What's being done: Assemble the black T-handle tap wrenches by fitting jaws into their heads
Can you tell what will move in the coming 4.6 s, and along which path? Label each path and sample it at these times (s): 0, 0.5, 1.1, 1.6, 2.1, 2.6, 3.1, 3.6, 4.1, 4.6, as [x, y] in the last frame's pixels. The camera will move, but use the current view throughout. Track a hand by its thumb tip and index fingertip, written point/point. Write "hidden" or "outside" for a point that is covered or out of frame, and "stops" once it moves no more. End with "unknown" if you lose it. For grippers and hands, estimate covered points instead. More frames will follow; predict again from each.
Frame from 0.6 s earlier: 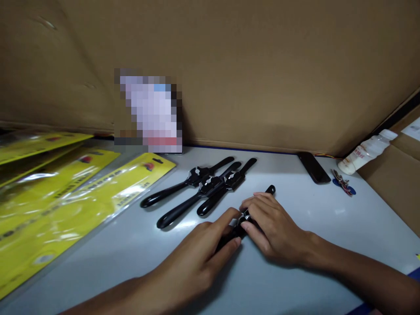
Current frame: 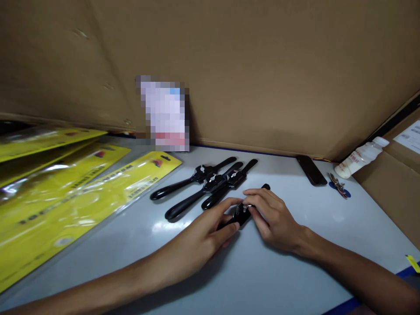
right hand: [254, 208]/[242, 211] [256, 205]/[246, 207] [256, 203]/[244, 203] [256, 204]/[247, 207] [256, 203]/[244, 207] [256, 206]/[244, 208] [256, 211]/[242, 216] [256, 211]/[243, 219] [258, 210]/[241, 218] [244, 211]/[246, 211]

